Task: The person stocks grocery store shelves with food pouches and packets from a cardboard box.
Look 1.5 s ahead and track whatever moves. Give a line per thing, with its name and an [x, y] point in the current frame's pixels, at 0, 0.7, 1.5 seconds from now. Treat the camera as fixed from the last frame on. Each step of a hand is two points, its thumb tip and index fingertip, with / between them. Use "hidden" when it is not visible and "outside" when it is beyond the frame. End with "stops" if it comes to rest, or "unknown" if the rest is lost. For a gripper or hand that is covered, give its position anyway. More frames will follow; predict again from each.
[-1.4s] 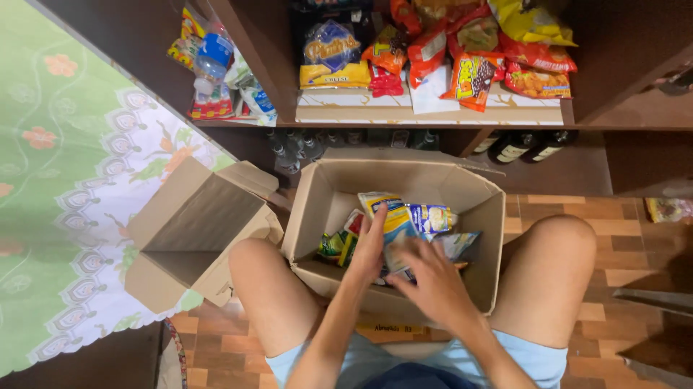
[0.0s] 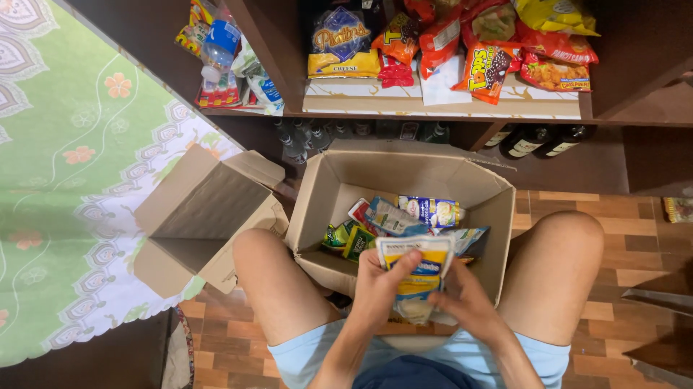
yellow and blue mayonnaise pouch: [416, 274] [428, 286] [423, 295]
left hand: [417, 255]/[424, 251] [431, 285]/[427, 275] [418, 286]/[418, 284]
right hand: [422, 294]/[421, 255] [445, 280]/[444, 271] [445, 282]/[440, 276]

